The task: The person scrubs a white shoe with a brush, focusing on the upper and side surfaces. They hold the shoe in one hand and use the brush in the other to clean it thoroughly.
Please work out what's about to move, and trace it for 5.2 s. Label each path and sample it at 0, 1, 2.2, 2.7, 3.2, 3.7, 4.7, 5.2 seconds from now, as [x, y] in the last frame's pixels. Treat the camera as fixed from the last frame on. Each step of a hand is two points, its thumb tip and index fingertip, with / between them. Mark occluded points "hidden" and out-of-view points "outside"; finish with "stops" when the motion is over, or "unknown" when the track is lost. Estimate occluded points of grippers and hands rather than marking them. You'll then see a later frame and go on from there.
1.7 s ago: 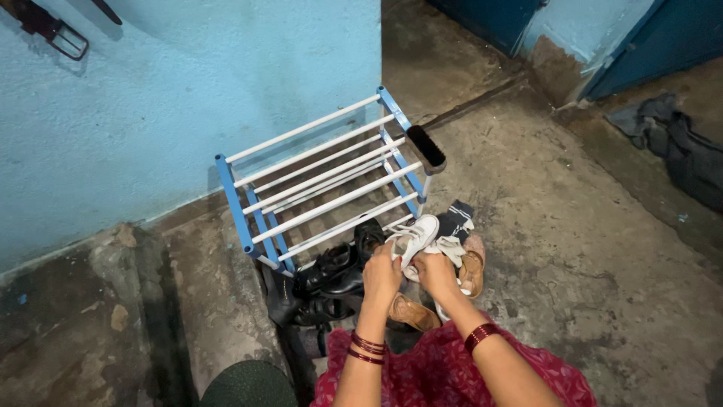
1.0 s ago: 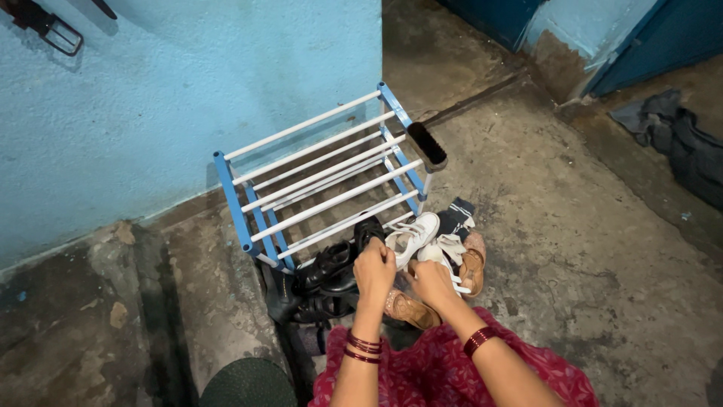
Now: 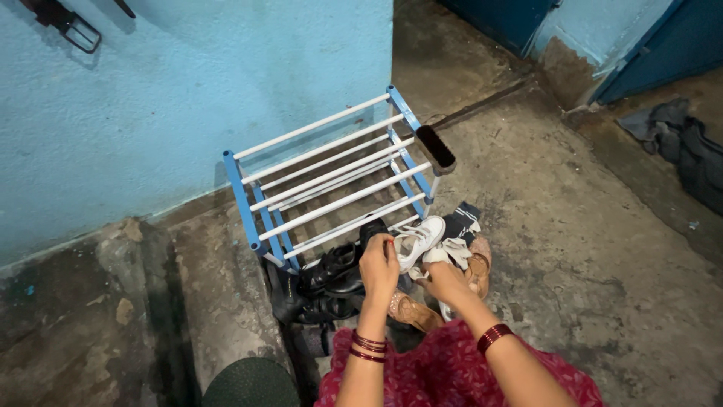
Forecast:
wooden shoe brush with black bristles: [435, 149] [430, 148] [467, 227] [418, 261] [400, 265] [401, 269] [407, 256] [398, 251]
white velcro-strap sneaker: [420, 240] [420, 240] [420, 240] [420, 240] [420, 240] [420, 241] [409, 243] [389, 249]
left hand: [389, 242]/[390, 237] [389, 244]/[385, 239] [384, 242]/[380, 237] [383, 242]/[378, 237] [344, 229]/[332, 221] [361, 236]/[362, 231] [376, 231]/[379, 229] [366, 238]/[370, 236]
right hand: [418, 283]/[423, 273] [431, 174]/[459, 154] [496, 213]/[483, 211] [410, 266]/[417, 259] [399, 282]/[405, 259] [403, 281]/[401, 256] [403, 271]/[409, 255] [400, 263]/[399, 245]

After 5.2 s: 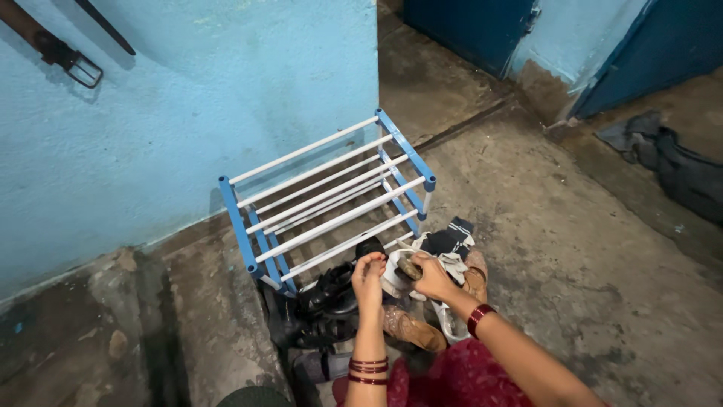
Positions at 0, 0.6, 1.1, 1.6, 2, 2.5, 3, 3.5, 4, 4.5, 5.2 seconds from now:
wooden shoe brush with black bristles: [410, 269] [402, 288] [429, 344] [428, 347] [447, 302] [447, 293] [452, 293] [456, 287] [472, 274] [483, 273] [464, 256]
white velcro-strap sneaker: [400, 269] [405, 268] [389, 293] [383, 279] [405, 289] [404, 294] [393, 291] [393, 294] [407, 303] [408, 293] [421, 302]
left hand: [376, 259]/[379, 257] [376, 266]/[378, 261] [382, 277]/[391, 274] [381, 281]/[383, 269] [412, 292]/[408, 281] [415, 303]/[414, 289] [408, 305]/[407, 295] [402, 304]/[403, 293] [401, 289]/[395, 287] [396, 285]/[393, 276] [393, 288]/[402, 280]
right hand: [412, 282]/[409, 264] [414, 299]/[403, 274] [418, 358]/[413, 346] [436, 357]/[424, 332] [440, 321]/[436, 284] [442, 315]/[433, 268] [448, 315]/[438, 272] [452, 303]/[450, 259] [460, 291]/[466, 264] [465, 263]/[475, 253] [450, 267]/[470, 234]

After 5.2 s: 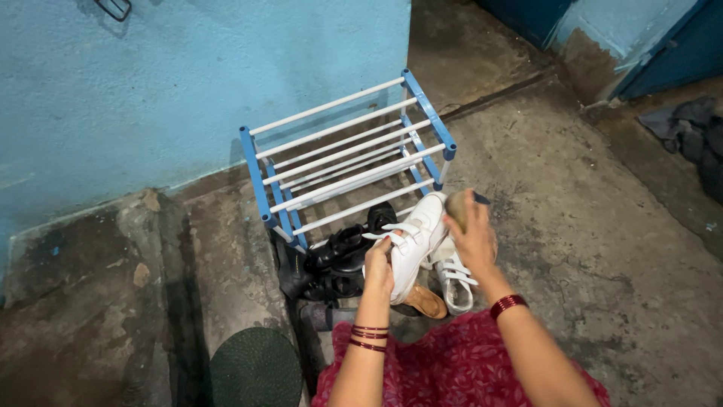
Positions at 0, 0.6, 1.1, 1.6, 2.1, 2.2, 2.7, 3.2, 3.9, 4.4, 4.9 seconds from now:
wooden shoe brush with black bristles: [459, 211] [403, 237] [486, 203] [441, 207] [459, 211] [453, 214] [447, 217] [405, 232] [444, 197] [476, 208] [406, 230]
white velcro-strap sneaker: [411, 243] [407, 229] [404, 231] [394, 232] [397, 226] [396, 229] [396, 231] [395, 228] [389, 229] [394, 226] [386, 234]
left hand: [388, 236]/[398, 231] [383, 237]/[392, 228] [404, 236]/[399, 227] [403, 238]/[400, 230] [408, 236]/[398, 238] [403, 235]/[394, 241] [398, 244]/[382, 237] [403, 244]/[398, 228] [406, 246]/[401, 227] [407, 246]/[404, 228] [407, 253]/[408, 250]
right hand: [444, 220]/[468, 192] [401, 254]/[397, 225] [474, 211]/[492, 187] [432, 227]/[433, 204] [461, 212]/[475, 197] [453, 211]/[464, 195] [444, 215]/[459, 199] [405, 250]/[405, 226] [436, 218]/[445, 191] [469, 218]/[476, 199] [412, 249]/[401, 227]

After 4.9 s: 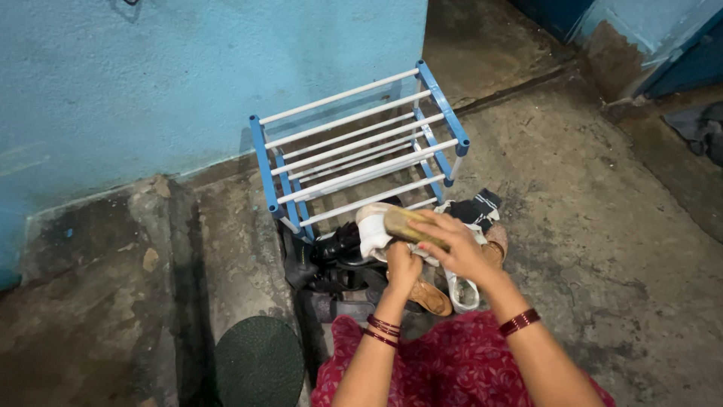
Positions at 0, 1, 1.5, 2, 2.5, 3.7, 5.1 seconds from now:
wooden shoe brush with black bristles: [413, 228] [429, 209] [456, 198] [482, 191] [412, 229] [448, 215] [449, 205]
white velcro-strap sneaker: [393, 231] [404, 238] [407, 223] [417, 228] [406, 213] [386, 206] [413, 219]
left hand: [414, 251]/[414, 248] [386, 236]/[395, 230] [380, 224]/[394, 213] [393, 224]/[403, 216] [397, 232]/[400, 220] [361, 220]/[377, 206] [377, 219]/[403, 212]
right hand: [419, 249]/[408, 226] [427, 229]/[419, 214] [446, 222]/[451, 199] [471, 208]/[482, 187] [410, 248]/[410, 221] [446, 224]/[459, 203] [444, 227]/[446, 201]

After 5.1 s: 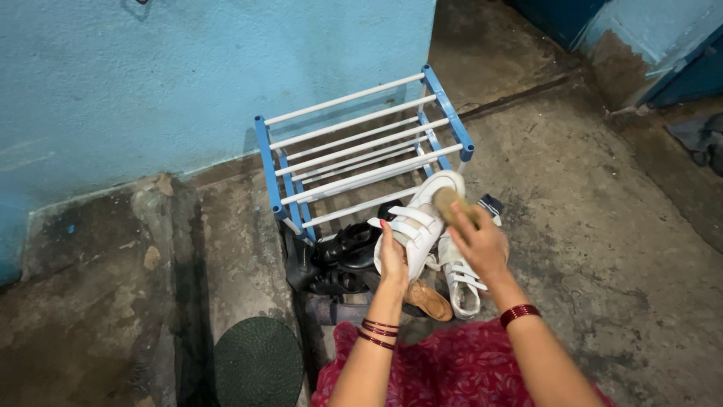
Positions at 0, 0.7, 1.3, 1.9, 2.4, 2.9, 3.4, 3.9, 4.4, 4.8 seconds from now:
wooden shoe brush with black bristles: [455, 210] [432, 221] [446, 214] [513, 199] [443, 210] [467, 199] [507, 198] [418, 230] [498, 194] [418, 239]
white velcro-strap sneaker: [418, 223] [412, 227] [411, 229] [423, 227] [407, 228] [413, 224] [408, 224] [411, 224] [414, 219] [408, 210]
left hand: [383, 222]/[408, 216] [386, 224]/[408, 219] [426, 241]/[424, 234] [424, 243]/[420, 230] [419, 241]/[414, 230] [416, 237]/[412, 226] [411, 236]/[405, 224] [413, 242]/[410, 228] [407, 232]/[399, 220] [382, 225]/[392, 216]
right hand: [450, 232]/[452, 206] [431, 241]/[428, 217] [446, 234]/[449, 207] [502, 209]/[518, 190] [440, 233]/[440, 210] [460, 219]/[474, 191] [495, 213]/[506, 189] [421, 247]/[414, 228] [489, 210]/[505, 185] [417, 257]/[421, 224]

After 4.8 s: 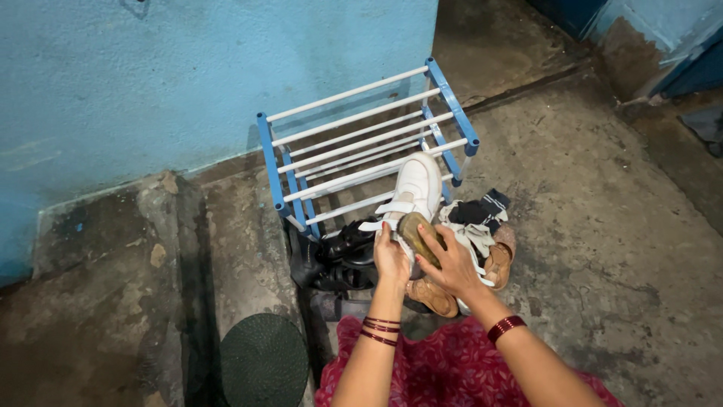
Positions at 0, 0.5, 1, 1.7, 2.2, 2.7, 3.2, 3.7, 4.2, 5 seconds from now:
wooden shoe brush with black bristles: [420, 237] [453, 215] [450, 225] [474, 205] [481, 200] [488, 196] [430, 216] [461, 209] [433, 213] [468, 209]
white velcro-strap sneaker: [411, 208] [410, 207] [394, 206] [428, 224] [420, 232] [416, 222] [400, 221] [402, 236] [399, 239] [409, 245]
left hand: [384, 223]/[395, 214] [379, 224]/[393, 213] [366, 226]/[380, 211] [414, 232]/[414, 221] [401, 227]/[414, 221] [411, 234]/[394, 226] [393, 228]/[411, 224] [374, 225]/[396, 225] [374, 232]/[395, 224] [380, 227]/[392, 222]
right hand: [420, 255]/[424, 222] [441, 233]/[464, 196] [440, 239]/[457, 208] [462, 222]/[481, 189] [469, 216]/[482, 186] [479, 212]/[496, 186] [433, 235]/[434, 205] [455, 222]/[463, 198] [429, 235]/[430, 212] [461, 221]/[467, 201]

